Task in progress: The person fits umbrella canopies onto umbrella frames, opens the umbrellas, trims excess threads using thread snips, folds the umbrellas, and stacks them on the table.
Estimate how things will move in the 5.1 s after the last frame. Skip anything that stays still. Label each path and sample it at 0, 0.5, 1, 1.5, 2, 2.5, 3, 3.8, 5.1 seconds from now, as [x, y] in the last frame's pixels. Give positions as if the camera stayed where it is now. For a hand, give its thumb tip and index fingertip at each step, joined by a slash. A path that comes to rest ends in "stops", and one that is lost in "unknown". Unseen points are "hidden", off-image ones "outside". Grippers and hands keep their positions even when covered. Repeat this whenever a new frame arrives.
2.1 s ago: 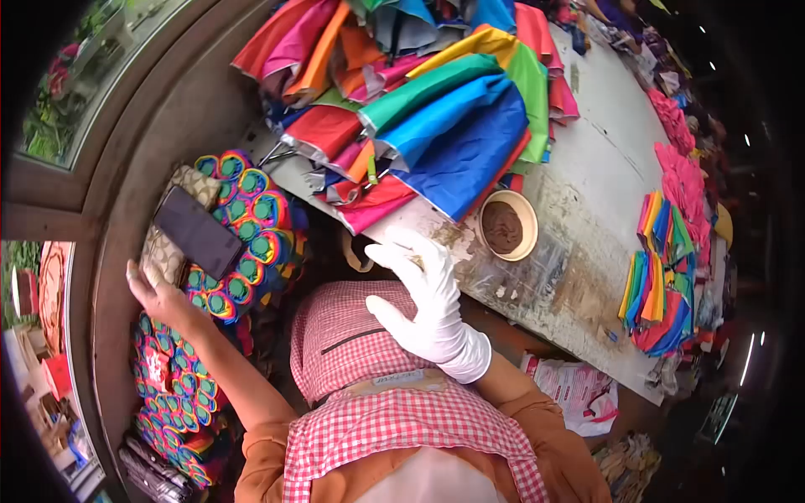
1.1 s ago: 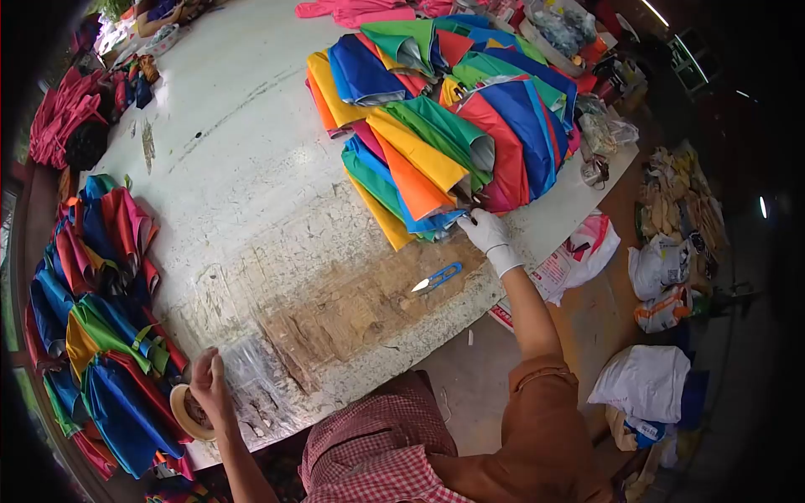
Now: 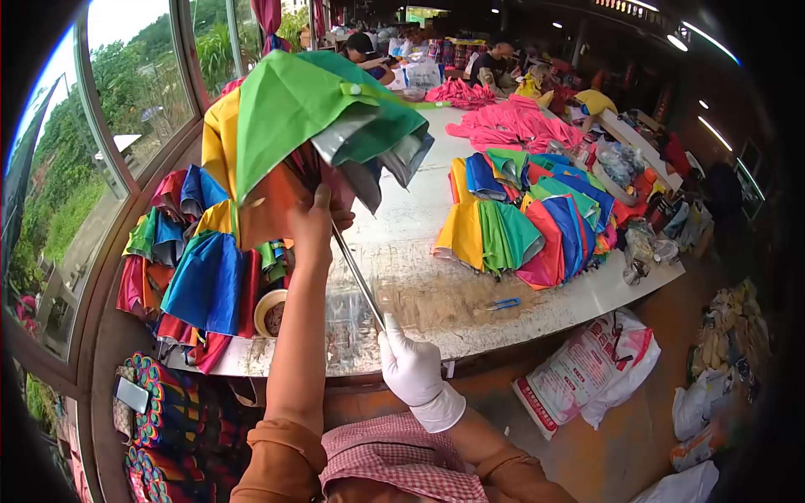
rainbow folding umbrella: [314, 141] [238, 98] [394, 130] [402, 326] [405, 373] [412, 362] [413, 373] [400, 364] [453, 245]
left hand: [324, 183]/[334, 197] [244, 74]/[255, 77] [380, 183]/[391, 197] [419, 381]/[427, 377] [424, 406]/[430, 403] [422, 402]/[423, 389] [422, 418]/[433, 414] [426, 398]/[425, 401] [380, 173]/[376, 161]
right hand: [383, 337]/[389, 306] [443, 417]/[447, 373] [463, 378]/[440, 360] [453, 430]/[437, 431] [458, 419]/[449, 421] [450, 397]/[438, 386] [449, 381]/[441, 373] [432, 390]/[432, 387] [491, 434]/[489, 427]

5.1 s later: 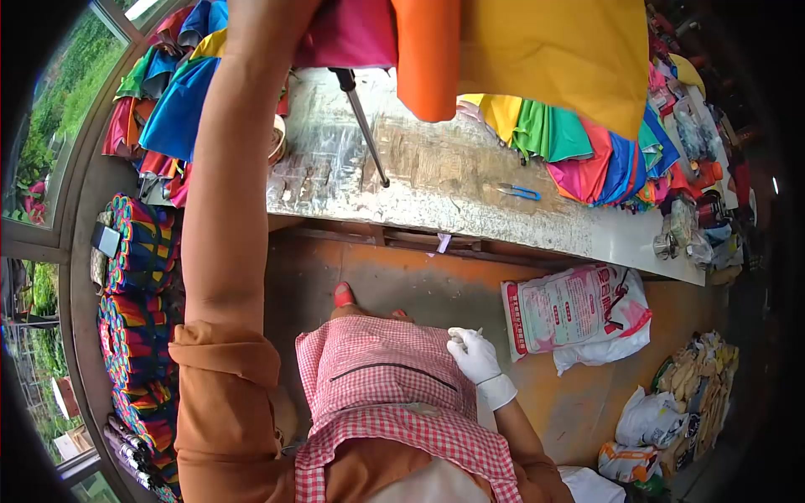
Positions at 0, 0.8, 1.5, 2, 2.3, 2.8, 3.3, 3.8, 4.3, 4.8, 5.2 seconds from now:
rainbow folding umbrella: [453, 50] [412, 354] [122, 75] [132, 150] [133, 127] stops
rainbow folding umbrella: [531, 127] [531, 127] [531, 127] [531, 127] [529, 122] [510, 80] outside outside hidden outside [405, 196]
left hand: outside [454, 318]/[463, 307] [96, 73]/[96, 78] [138, 138]/[129, 140] [171, 106]/[167, 97] [432, 66]/[433, 78] [408, 16]/[380, 9] [286, 7]/[300, 21] unknown
right hand: [450, 342]/[452, 332] [479, 370]/[492, 360] [352, 161]/[354, 154] [345, 108]/[351, 106] [523, 147]/[532, 152] [534, 98]/[532, 99] [432, 122]/[442, 103] [302, 194]/[301, 165] [317, 316]/[312, 253] [456, 368]/[474, 312] [466, 355]/[459, 341]

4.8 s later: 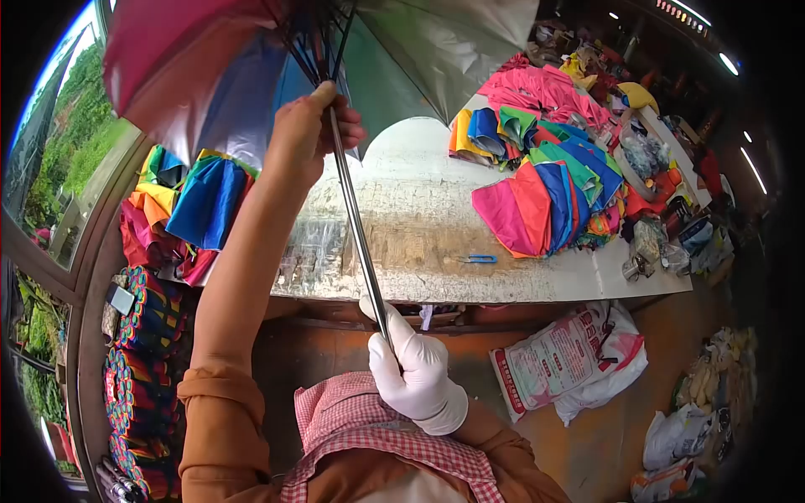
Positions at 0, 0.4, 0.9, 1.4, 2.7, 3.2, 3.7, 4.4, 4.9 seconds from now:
rainbow folding umbrella: [321, 63] [371, 269] [362, 285] [363, 282] [360, 283] [352, 275] [357, 222] [299, 186] [409, 326]
left hand: [330, 86]/[344, 105] [363, 282]/[371, 295] [380, 346]/[376, 329] [382, 342]/[370, 335] [361, 339]/[355, 330] [291, 311]/[327, 316] [383, 310]/[379, 296] [280, 149]/[294, 133] [408, 333]/[413, 311]
right hand: [378, 341]/[376, 298] [417, 371]/[412, 362] [405, 350]/[398, 339] [391, 337]/[395, 331] [423, 375]/[433, 379] [427, 374]/[425, 371] [390, 373]/[363, 377] [422, 358]/[430, 326] [463, 284]/[452, 259]

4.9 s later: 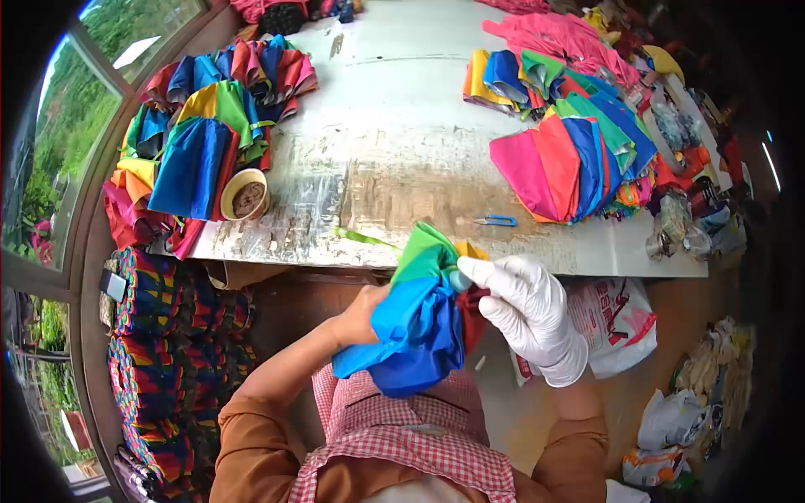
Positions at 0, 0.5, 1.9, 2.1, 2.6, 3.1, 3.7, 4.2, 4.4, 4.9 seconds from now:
rainbow folding umbrella: [415, 308] [305, 267] [172, 143] stops
rainbow folding umbrella: [506, 77] [506, 77] [503, 70] [481, 39] [279, 38] [206, 28] [126, 19] [265, 106] [309, 159] [342, 263]
left hand: [412, 330]/[419, 301] [272, 279]/[259, 243] [267, 154]/[258, 154] [293, 118]/[294, 117] [311, 58]/[321, 56] [209, 70]/[227, 73] unknown
right hand: [486, 297]/[475, 266] [273, 207]/[274, 191] [523, 104]/[535, 99] [506, 62]/[510, 55] [396, 142]/[407, 114] [237, 219]/[227, 203] [290, 361]/[260, 321] [357, 377]/[320, 362] [345, 401]/[328, 381] [409, 331]/[401, 319]

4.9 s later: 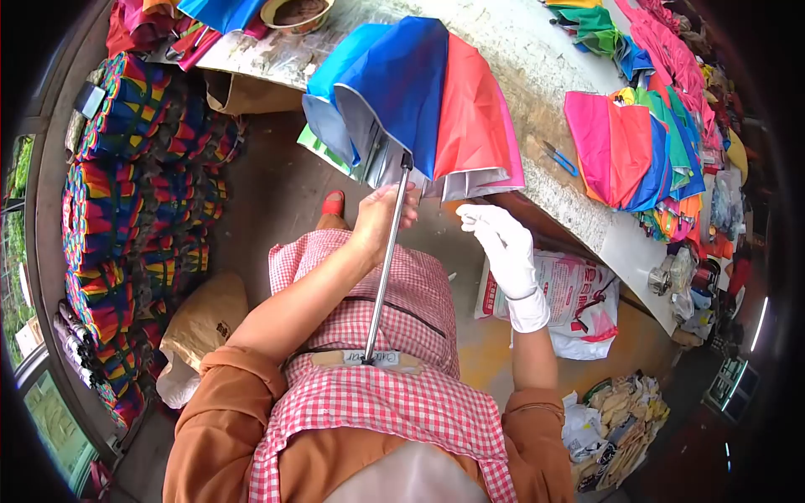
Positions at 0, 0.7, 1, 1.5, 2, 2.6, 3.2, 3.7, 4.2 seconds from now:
rainbow folding umbrella: [409, 111] [409, 101] [411, 91] [411, 99] [426, 122] [433, 123] outside outside outside
left hand: [398, 185]/[410, 187] [371, 156]/[367, 145] [367, 142]/[367, 136] [374, 147]/[375, 141] [380, 153]/[379, 156] [446, 131]/[420, 97] [515, 27]/outside outside outside
right hand: [474, 226]/[467, 208] [402, 173]/[392, 172] [384, 153]/[373, 134] [387, 137]/[391, 131] [392, 187]/[398, 191] [454, 278]/[458, 254] [455, 250]/[455, 242] [439, 141]/[440, 149] [549, 20]/[551, 32]

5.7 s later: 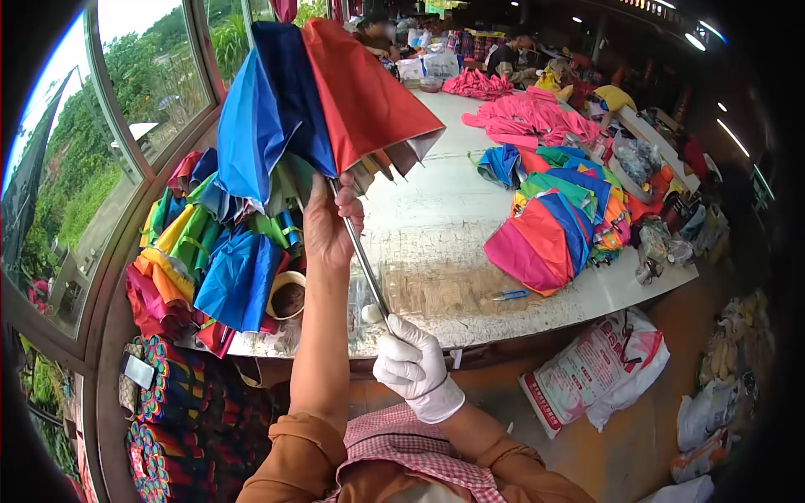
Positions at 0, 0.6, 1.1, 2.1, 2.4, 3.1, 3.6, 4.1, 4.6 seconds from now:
rainbow folding umbrella: [321, 113] [249, 87] [321, 193] [428, 339] [427, 330] [426, 319] [418, 323] [418, 323] [410, 334]
left hand: [312, 173]/[330, 174] [234, 45]/[257, 48] unknown
right hand: [399, 316]/[369, 312] [469, 401]/[429, 408] unknown

